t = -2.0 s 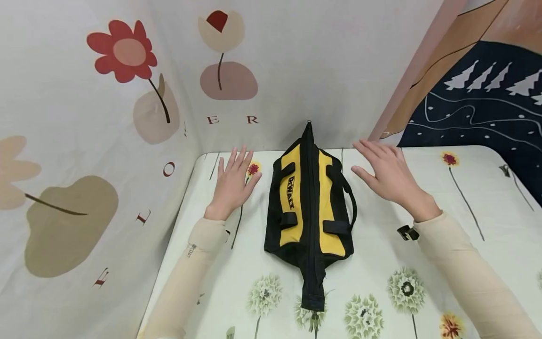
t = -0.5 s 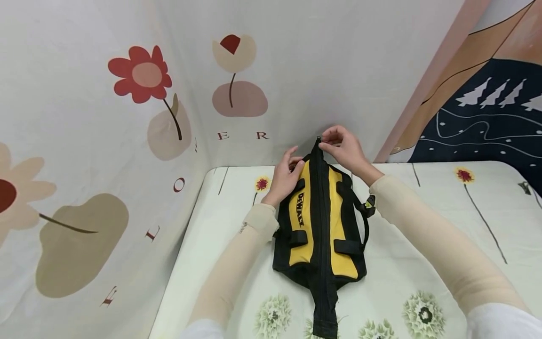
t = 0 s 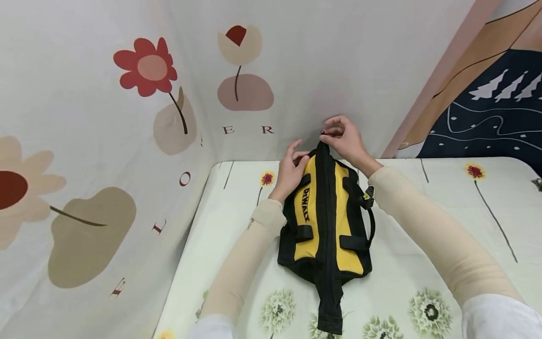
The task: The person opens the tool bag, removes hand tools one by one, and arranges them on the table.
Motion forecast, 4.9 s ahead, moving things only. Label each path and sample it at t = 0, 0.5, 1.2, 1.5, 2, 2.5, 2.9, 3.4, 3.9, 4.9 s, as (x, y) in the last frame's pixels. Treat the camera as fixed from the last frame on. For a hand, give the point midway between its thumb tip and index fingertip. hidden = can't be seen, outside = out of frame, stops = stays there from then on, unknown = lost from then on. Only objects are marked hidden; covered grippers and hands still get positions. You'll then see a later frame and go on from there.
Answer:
right hand: (316, 130) (316, 129) (324, 122) (328, 126) (325, 128) (323, 146) (327, 162) (331, 192) (331, 221) (338, 275)

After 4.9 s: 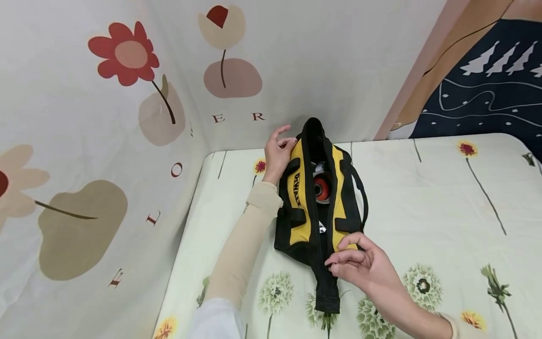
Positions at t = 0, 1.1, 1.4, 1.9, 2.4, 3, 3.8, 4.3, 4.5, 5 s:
left hand: (286, 132) (287, 130) (298, 142) (302, 161) (286, 168) (280, 168) (271, 183) (281, 191) (282, 193) unknown
right hand: (330, 258) (339, 234) (338, 204) (325, 195) (346, 199) (360, 195) (366, 194) (358, 196) (356, 197) (350, 181)

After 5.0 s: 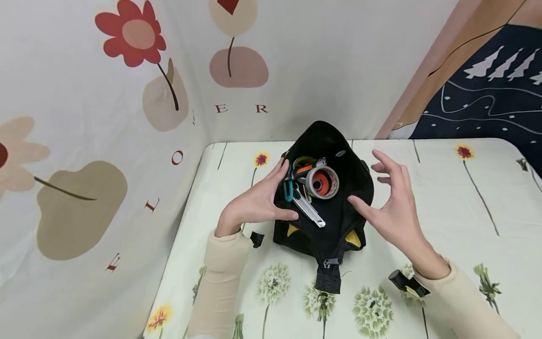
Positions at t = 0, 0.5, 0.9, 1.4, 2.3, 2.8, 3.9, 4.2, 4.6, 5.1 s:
white tape roll: (322, 182) (322, 182) (320, 182) (320, 182) (319, 182) (318, 182) (321, 184) (332, 179) (354, 174) (380, 170)
right hand: (354, 176) (310, 171) (307, 175) (309, 179) (311, 180) (310, 180) (313, 183) (325, 177) (349, 171) (375, 165)

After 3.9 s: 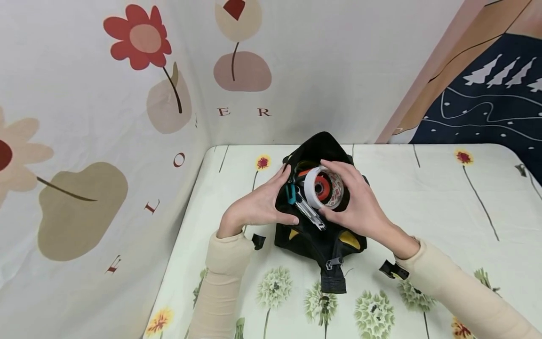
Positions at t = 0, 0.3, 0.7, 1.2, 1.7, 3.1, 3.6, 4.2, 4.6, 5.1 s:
white tape roll: (324, 187) (335, 182) (356, 177) (382, 173) (393, 181) (382, 196) stops
right hand: (315, 186) (327, 180) (351, 174) (376, 169) (384, 177) (372, 194) (375, 187) (381, 170) (368, 164) (333, 171)

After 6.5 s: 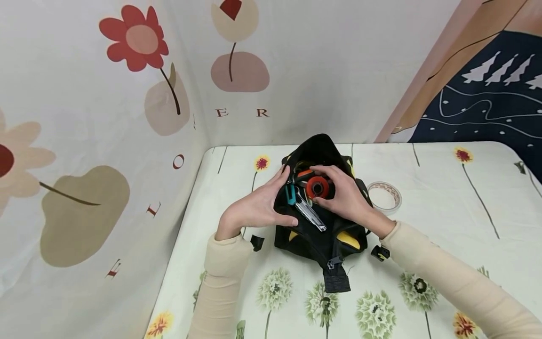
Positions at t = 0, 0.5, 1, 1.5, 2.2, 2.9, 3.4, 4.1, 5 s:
small orange tape spool: (318, 188) (318, 188) (318, 188) (317, 188) (316, 189) (316, 190) (314, 192) (316, 193) (344, 186)
right hand: (306, 184) (306, 185) (306, 186) (306, 187) (308, 186) (304, 190) (303, 193) (306, 194) (333, 188)

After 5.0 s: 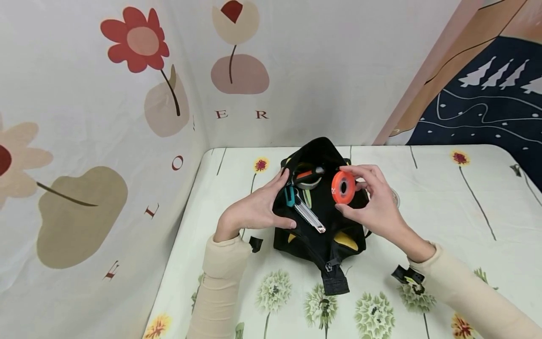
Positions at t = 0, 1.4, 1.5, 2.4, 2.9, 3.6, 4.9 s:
small orange tape spool: (343, 187) (407, 185) (408, 185) (420, 195) (416, 200) (413, 201) (412, 202)
right hand: (332, 189) (396, 186) (398, 187) (409, 197) (407, 201) stops

